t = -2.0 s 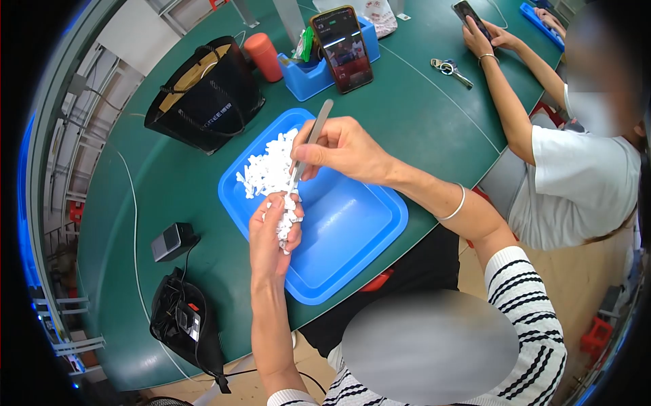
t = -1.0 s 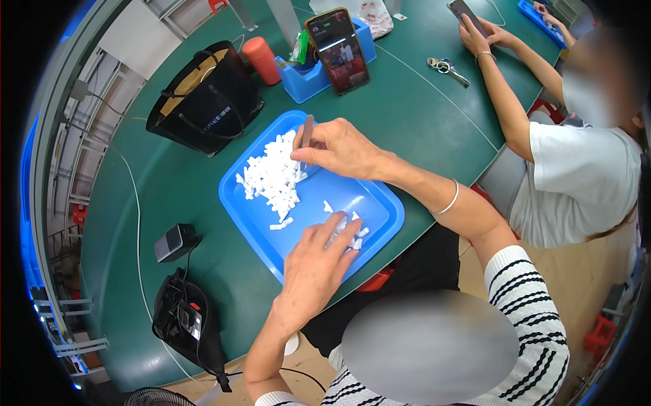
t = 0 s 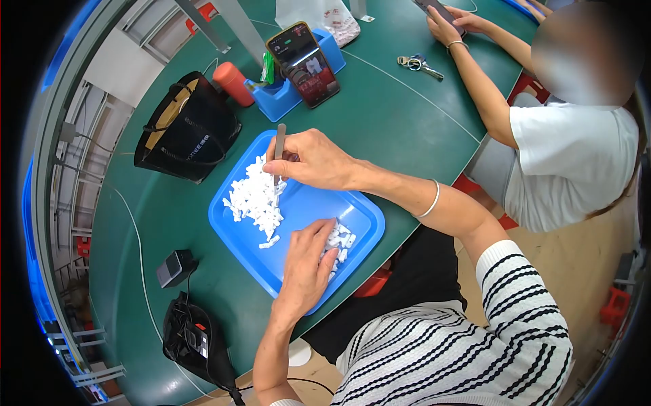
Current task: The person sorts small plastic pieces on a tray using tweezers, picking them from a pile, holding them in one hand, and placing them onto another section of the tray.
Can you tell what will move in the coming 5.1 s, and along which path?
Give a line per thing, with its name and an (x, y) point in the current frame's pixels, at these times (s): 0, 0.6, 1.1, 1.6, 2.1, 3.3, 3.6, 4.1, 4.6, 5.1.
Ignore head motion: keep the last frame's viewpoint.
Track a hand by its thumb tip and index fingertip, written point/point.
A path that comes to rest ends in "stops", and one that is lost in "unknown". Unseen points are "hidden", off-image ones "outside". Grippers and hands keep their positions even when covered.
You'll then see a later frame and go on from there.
metal tweezers: (278, 158) (282, 141) (283, 140) (275, 167) (274, 171) (281, 147) (279, 155) (272, 193) (271, 183) (277, 156)
handful of white plastic pieces: hidden hidden hidden (266, 208) (265, 211) (261, 215) (263, 214) (263, 210) (265, 215) (244, 222)
left hand: (335, 253)/(332, 222) (289, 217)/(291, 201) (256, 209)/(253, 195) (262, 214)/(264, 205) (264, 215)/(265, 206) (261, 214)/(266, 206) (266, 217)/(266, 205) (260, 213)/(264, 207) (262, 216)/(263, 209) (233, 220)/(239, 214)
right hand: (270, 169)/(273, 166) (270, 151)/(272, 150) (268, 149)/(269, 153) (264, 178)/(265, 177) (264, 182)/(268, 184) (272, 156)/(278, 152) (275, 161)/(282, 156) (266, 208)/(263, 200) (267, 201)/(267, 196) (273, 165)/(278, 162)

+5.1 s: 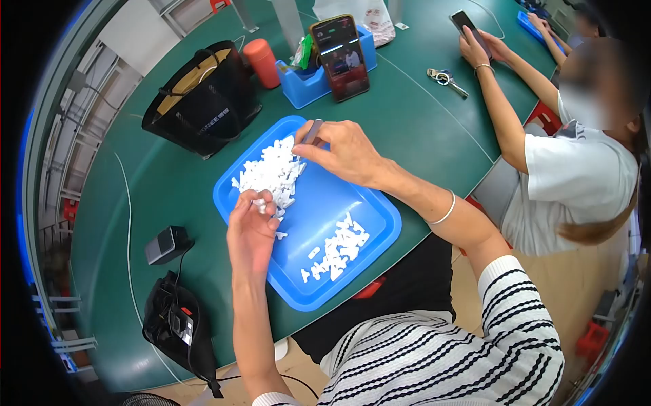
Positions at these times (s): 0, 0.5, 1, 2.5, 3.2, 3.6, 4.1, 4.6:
metal tweezers: (306, 141) (309, 142) (309, 140) (303, 159) (300, 158) (303, 155) (299, 161) (304, 152)
handful of white plastic pieces: (259, 205) (267, 203) (274, 204) (262, 224) (267, 210) (268, 213) (263, 219) (263, 212)
left hand: (247, 201)/(254, 196) (274, 198)/(279, 191) (281, 202)/(285, 198) (250, 199)/(262, 211) (274, 198)/(272, 187) (278, 201)/(283, 202) (255, 197)/(266, 204) (268, 196)/(275, 200)
right hand: (300, 150)/(305, 148) (298, 155)/(301, 154) (302, 150)/(304, 150) (296, 171)/(299, 168) (293, 173)/(295, 172) (291, 167)/(288, 168) (293, 173)/(297, 170) (295, 163)/(296, 160)

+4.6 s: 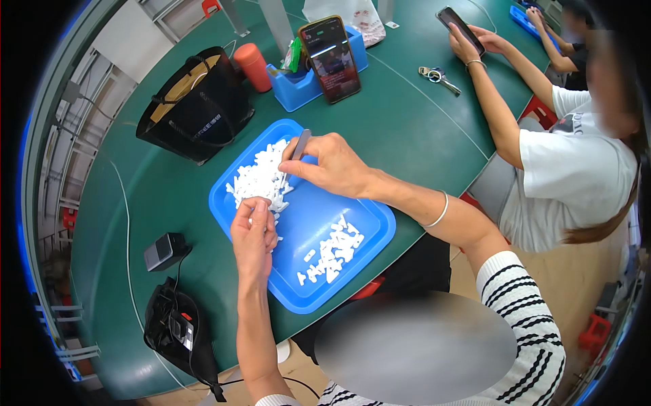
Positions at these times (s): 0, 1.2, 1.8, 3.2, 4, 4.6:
metal tweezers: (295, 156) (298, 153) (292, 169) (296, 156) (290, 163) (298, 151)
handful of white plastic pieces: (257, 217) (251, 225) (240, 234) (246, 227) (263, 216) (248, 227)
left hand: (262, 201)/(269, 204) (245, 202)/(258, 201) (231, 212)/(240, 210) (234, 208)/(246, 205) (256, 203)/(269, 201) (236, 205)/(249, 208)
right hand: (287, 167)/(288, 164) (285, 169)/(285, 171) (286, 186)/(289, 185) (285, 167)/(287, 169) (281, 174)/(280, 178) (286, 166)/(283, 168)

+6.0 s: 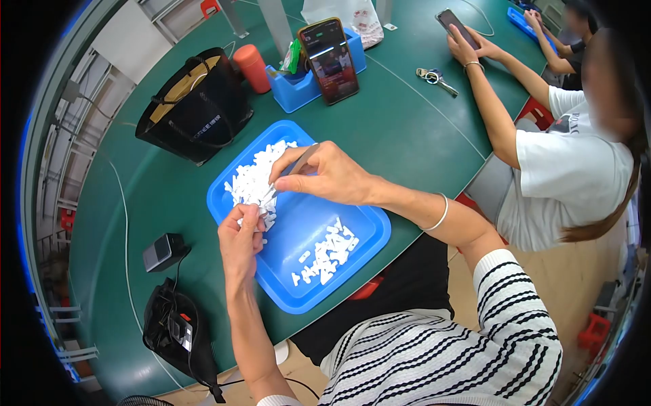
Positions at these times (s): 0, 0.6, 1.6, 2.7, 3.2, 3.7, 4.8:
metal tweezers: (292, 171) (298, 153) (297, 155) (294, 169) (296, 164) (294, 172) (285, 203)
handful of white plastic pieces: (245, 220) (237, 227) (239, 235) (252, 215) (252, 218) (252, 219) (275, 236)
left hand: (253, 205)/(261, 215) (229, 208)/(240, 211) (236, 220)/(239, 221) (255, 212)/(259, 204) (261, 213)/(260, 208) (263, 215)/(261, 209) (276, 241)/(268, 235)
right hand: (282, 188)/(278, 187) (285, 166)/(280, 168) (288, 167)/(290, 169) (282, 183)/(276, 183) (282, 176)/(279, 179) (282, 184)/(276, 186) (284, 220)/(271, 212)

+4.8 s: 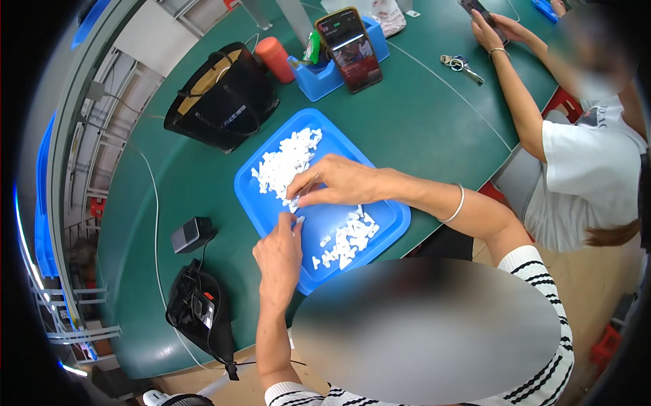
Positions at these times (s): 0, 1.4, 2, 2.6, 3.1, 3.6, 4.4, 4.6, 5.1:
metal tweezers: (306, 189) (310, 172) (309, 164) (318, 146) (308, 170) (310, 162) (309, 172) stops
handful of white plastic pieces: (297, 220) (277, 211) (272, 214) (274, 214) (279, 224) (278, 208) (283, 215) (286, 212) (284, 224)
left hand: (298, 226)/(290, 220) (279, 202)/(286, 195) (278, 205)/(279, 193) (286, 207)/(288, 199) (270, 202)/(279, 207) (283, 198)/(285, 189) (280, 201)/(289, 194) (280, 200)/(291, 195) (279, 205)/(295, 199)
right hand: (304, 205)/(293, 198) (301, 190)/(296, 185) (298, 179)/(296, 180) (301, 157)/(298, 161) (304, 183)/(300, 175) (304, 178)/(304, 174) (302, 186)/(297, 182) stops

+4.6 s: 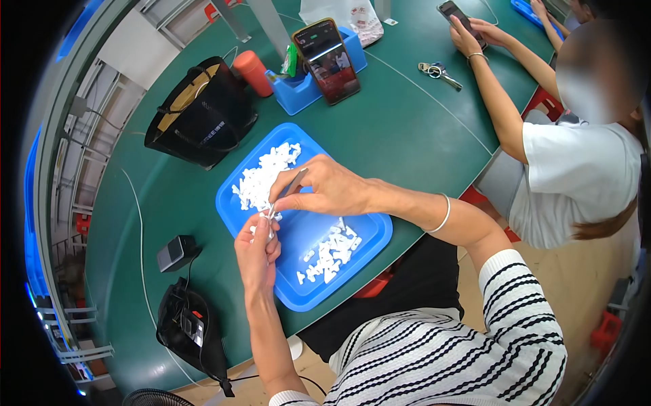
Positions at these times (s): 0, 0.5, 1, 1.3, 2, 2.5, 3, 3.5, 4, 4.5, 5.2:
metal tweezers: (289, 189) (289, 187) (289, 182) (290, 178) (287, 180) (284, 200) (288, 178) (283, 197) (290, 179) (294, 170) (294, 174)
handful of white plastic pieces: (267, 228) (266, 241) (256, 246) (263, 241) (267, 234) (247, 246) (258, 234) (238, 248) (236, 249) (262, 243) (267, 236)
left hand: (261, 217)/(272, 211) (260, 223)/(276, 216) (240, 221)/(253, 226) (251, 217)/(262, 217) (258, 219)/(269, 216) (224, 222)/(239, 226) (264, 220)/(268, 212) (218, 224)/(234, 236) (217, 227)/(228, 233) (251, 219)/(261, 208) (274, 220)/(280, 216)
right hand: (283, 205)/(279, 202) (281, 205)/(280, 203) (284, 196)/(282, 191) (284, 193)/(286, 190) (278, 196)/(280, 199) (280, 214)/(272, 204) (278, 190)/(279, 192) (279, 209)/(271, 198) (281, 193)/(286, 191) (284, 186)/(288, 186) (279, 189)/(280, 189)

